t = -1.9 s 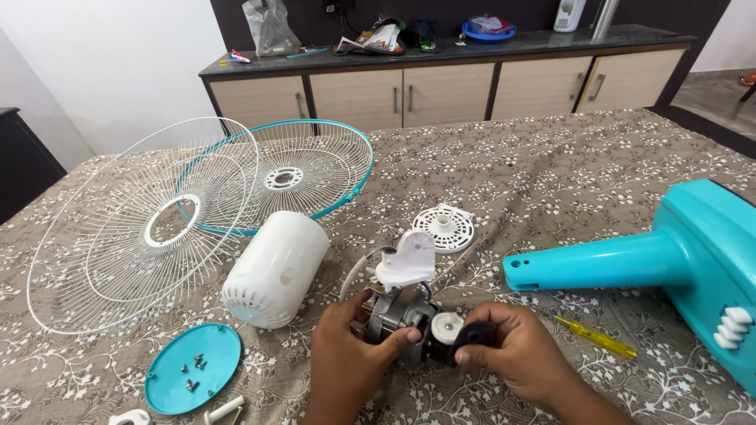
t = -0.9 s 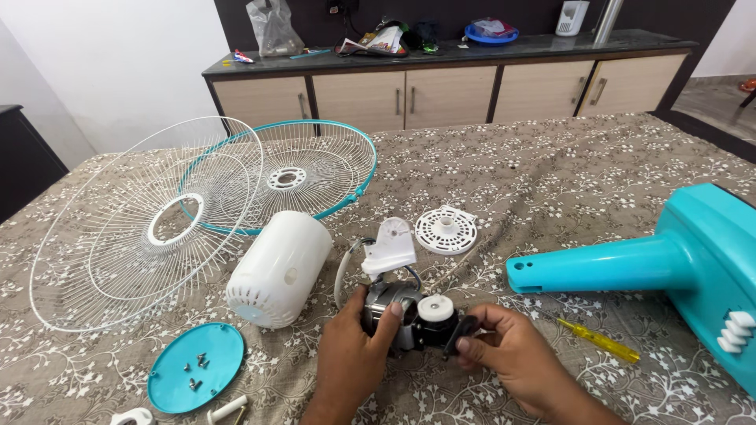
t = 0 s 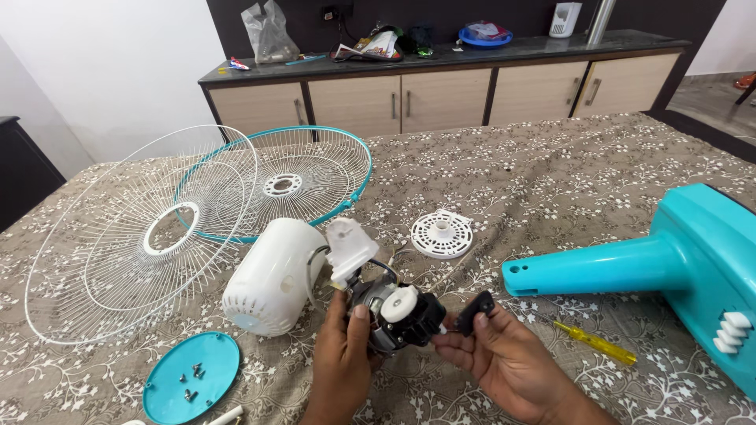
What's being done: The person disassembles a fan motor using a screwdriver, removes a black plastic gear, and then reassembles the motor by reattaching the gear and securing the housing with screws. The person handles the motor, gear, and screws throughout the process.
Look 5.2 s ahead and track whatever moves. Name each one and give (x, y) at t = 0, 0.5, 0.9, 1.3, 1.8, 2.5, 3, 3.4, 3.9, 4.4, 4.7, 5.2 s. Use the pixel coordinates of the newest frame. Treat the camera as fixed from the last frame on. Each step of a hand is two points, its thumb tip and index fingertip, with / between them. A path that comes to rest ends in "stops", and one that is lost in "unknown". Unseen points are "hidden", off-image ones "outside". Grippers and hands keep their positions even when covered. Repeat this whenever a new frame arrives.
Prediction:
fan motor assembly: (387, 309) (399, 306) (402, 309) (405, 311) (395, 326) (393, 328) (392, 328) (392, 328) (388, 335) (398, 335) (394, 329) (393, 329)
black plastic gear cover: (475, 312) (487, 311) (475, 318) (470, 317) (445, 349) (423, 368) (407, 362) (395, 363) stops
left hand: (357, 307)/(353, 284) (374, 311)/(372, 292) (378, 319)/(375, 299) (374, 325)/(370, 308) (368, 316)/(358, 302) (365, 316)/(357, 309) (364, 316)/(358, 308) (363, 315)/(356, 306) (342, 304)/(338, 297) (421, 419)/(385, 333) (419, 404)/(406, 346) (411, 402)/(396, 340)
right hand: (480, 315)/(464, 314) (495, 318)/(476, 307) (482, 322)/(459, 317) (476, 320)/(457, 316) (448, 350)/(436, 347) (434, 366)/(441, 361) (415, 374)/(414, 361) (408, 391)/(398, 356) (471, 321)/(458, 318) (544, 352)/(532, 339) (534, 365)/(528, 344) (532, 353)/(540, 348)

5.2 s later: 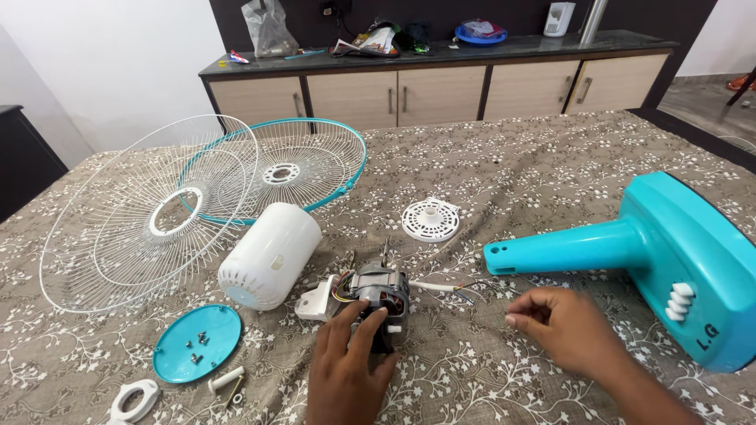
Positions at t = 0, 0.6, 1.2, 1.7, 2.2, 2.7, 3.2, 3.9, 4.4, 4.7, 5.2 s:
yellow screwdriver: (546, 303) (546, 303) (546, 303) (546, 303) (546, 303) (546, 303) (546, 303) (477, 297) (423, 313) stops
right hand: (505, 321)/(514, 318) (394, 316)/(390, 309) (395, 319)/(389, 316) (389, 316)/(385, 312) (395, 314)/(388, 308) (404, 310)/(393, 303) (525, 288)/(534, 281) (489, 308)/(489, 298) (443, 328)/(438, 307) stops

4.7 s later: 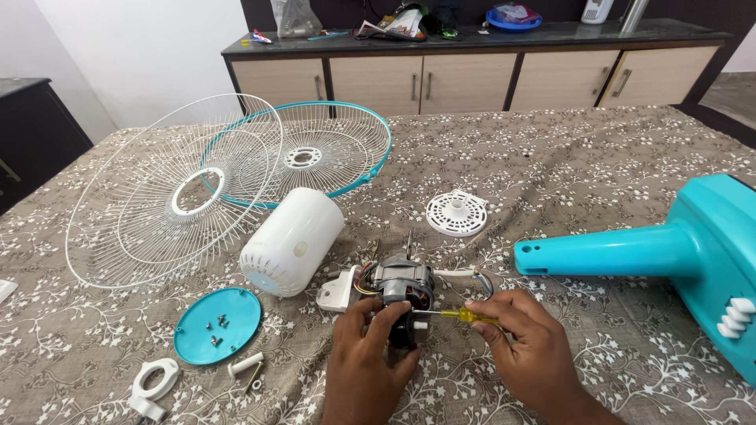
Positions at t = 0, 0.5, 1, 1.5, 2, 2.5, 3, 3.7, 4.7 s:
yellow screwdriver: (467, 315) (470, 314) (472, 318) (474, 317) (466, 318) (466, 313) (462, 312) (462, 313) (530, 298)
left hand: (417, 356)/(404, 301) (417, 357)/(405, 301) (417, 356)/(404, 300) (415, 354)/(394, 300) (413, 342)/(392, 298) (408, 343)/(396, 299) (406, 343)/(393, 298) (409, 341)/(395, 297) (423, 360)/(404, 298)
right hand: (473, 328)/(468, 305) (475, 330)/(471, 307) (475, 325)/(480, 303) (478, 322)/(480, 308) (472, 313)/(480, 319) (468, 313)/(471, 307) (465, 325)/(464, 309) (460, 326)/(464, 308) (509, 299)/(522, 314)

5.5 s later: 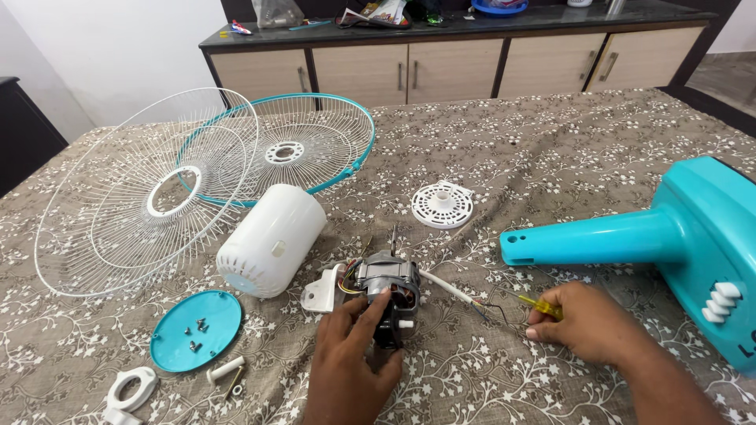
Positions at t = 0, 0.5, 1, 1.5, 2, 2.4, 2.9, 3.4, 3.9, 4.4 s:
yellow screwdriver: (545, 307) (482, 318) (458, 327) (443, 336) (440, 355) (458, 337) (473, 336) (468, 342) stops
small metal screw: hidden hidden (423, 334) (413, 333) (403, 342) hidden hidden hidden hidden hidden
right hand: (526, 335)/(540, 327) (451, 335)/(454, 335) (434, 338)/(431, 329) (425, 349)/(422, 344) (421, 364)/(406, 346) (435, 347)/(433, 331) (453, 341)/(454, 332) (450, 349)/(446, 337) (450, 356)/(444, 337) (452, 355)/(451, 331)

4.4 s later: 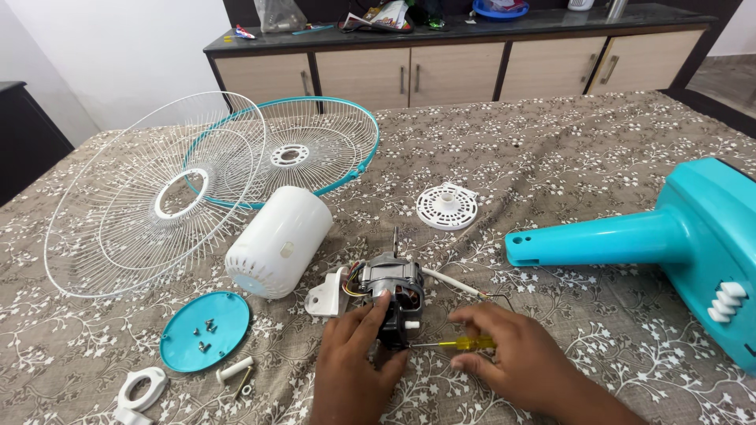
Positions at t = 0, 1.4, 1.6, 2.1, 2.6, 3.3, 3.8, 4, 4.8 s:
right hand: (457, 352)/(455, 330) (459, 350)/(461, 324) (460, 349)/(468, 339) (463, 348)/(466, 337) (463, 349)/(468, 340) (461, 345)/(458, 343) (461, 345)/(460, 339) stops

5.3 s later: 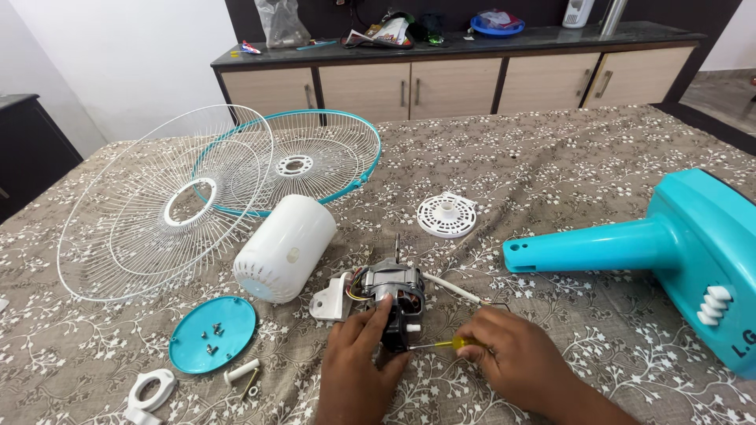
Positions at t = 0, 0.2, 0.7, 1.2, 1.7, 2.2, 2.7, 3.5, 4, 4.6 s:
fan motor assembly: (393, 296) (395, 298) (397, 299) (390, 294) (391, 295) (391, 295) (391, 295) (393, 294) (379, 300) (392, 334)
yellow screwdriver: (461, 342) (459, 347) (454, 356) (453, 346) (506, 291) (499, 294) (496, 283) stops
left hand: (407, 362)/(387, 293) (408, 364)/(390, 294) (404, 367)/(400, 299) (410, 357)/(388, 288) (374, 328)/(359, 302) (267, 387)/(254, 353) (251, 378)/(239, 351) (434, 332)/(356, 274) (381, 301)/(353, 271) (355, 333)/(360, 288)
right hand: (458, 352)/(461, 341) (458, 352)/(460, 338) (450, 352)/(457, 357) (457, 340)/(463, 351) (507, 298)/(507, 280) (481, 301)/(494, 287) (465, 315)/(477, 301) (472, 342)/(483, 340) (479, 307)/(491, 319) (517, 283)/(532, 283)

